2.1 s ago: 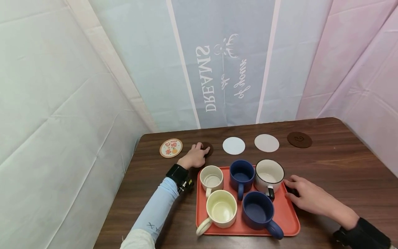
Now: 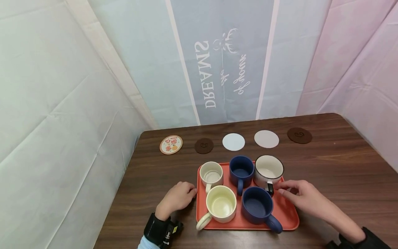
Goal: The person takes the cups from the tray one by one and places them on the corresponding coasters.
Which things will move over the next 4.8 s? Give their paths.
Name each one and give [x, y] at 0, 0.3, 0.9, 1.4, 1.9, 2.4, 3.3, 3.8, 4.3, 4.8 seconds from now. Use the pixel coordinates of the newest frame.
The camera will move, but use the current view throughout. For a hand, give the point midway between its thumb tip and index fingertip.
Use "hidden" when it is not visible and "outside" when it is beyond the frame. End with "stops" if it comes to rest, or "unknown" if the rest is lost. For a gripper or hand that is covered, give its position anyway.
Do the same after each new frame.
white mug with black rim and handle: [268, 172] [268, 172] [268, 172] [269, 172] [268, 169] [274, 157] [283, 144] [290, 135] [296, 131] [300, 129]
right hand: [282, 192] [277, 192] [273, 193] [275, 192] [277, 188] [283, 175] [293, 158] [299, 147] [305, 142] [310, 138]

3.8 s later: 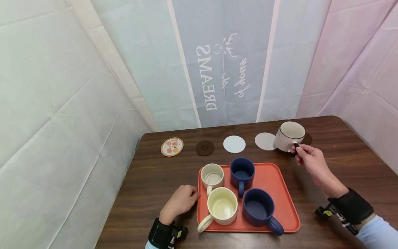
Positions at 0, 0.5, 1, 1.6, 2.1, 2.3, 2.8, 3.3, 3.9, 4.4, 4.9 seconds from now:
white mug with black rim and handle: [290, 137] [296, 134] [300, 131] [305, 129] stops
right hand: [299, 149] [305, 144] [310, 141] [315, 139] [315, 138] [315, 138] [317, 146] [285, 214] [281, 232] [282, 232] [286, 227]

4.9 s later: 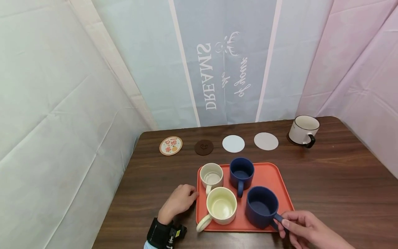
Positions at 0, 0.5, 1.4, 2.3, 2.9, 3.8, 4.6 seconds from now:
large navy blue mug: [262, 206] [267, 196] [270, 172] [270, 152] [270, 142] [269, 134] [268, 133]
right hand: [286, 228] [292, 219] [289, 191] [284, 168] [281, 154] [277, 144] [276, 142]

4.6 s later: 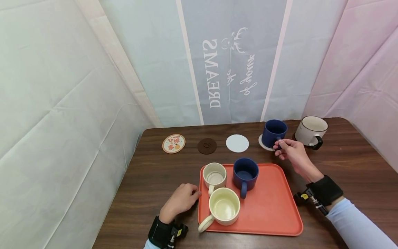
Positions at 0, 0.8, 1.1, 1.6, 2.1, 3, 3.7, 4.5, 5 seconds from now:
small navy blue mug: [246, 174] [246, 174] [246, 174] [246, 174] [246, 174] [246, 176] [247, 173] [246, 158] [244, 151]
right hand: [282, 142] [289, 142] [275, 168] [250, 196] [249, 195] [250, 195] [251, 191] [252, 176] [249, 167]

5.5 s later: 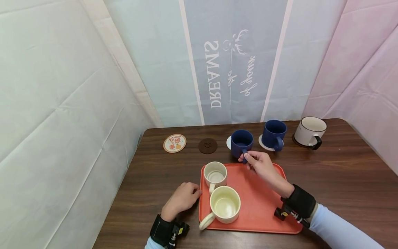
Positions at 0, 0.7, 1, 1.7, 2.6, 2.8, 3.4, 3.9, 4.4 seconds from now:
small navy blue mug: [242, 143] [240, 137] stops
left hand: [203, 197] [202, 197] [202, 197] [203, 197] [203, 197] [203, 197] [204, 194] [214, 190] [216, 192]
right hand: [247, 157] [245, 149] [244, 148] [243, 146] [242, 145] [244, 145] [287, 181] [294, 200] [294, 199]

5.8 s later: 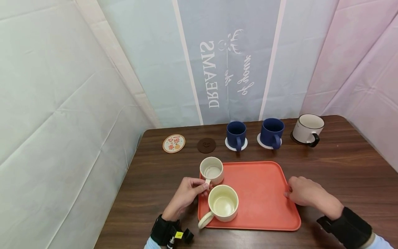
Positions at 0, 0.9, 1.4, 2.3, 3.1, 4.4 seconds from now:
small cream mug: [211, 171] [205, 157] [202, 151] [204, 141] stops
left hand: [213, 188] [208, 173] [206, 164] [208, 153] [208, 150] [207, 150]

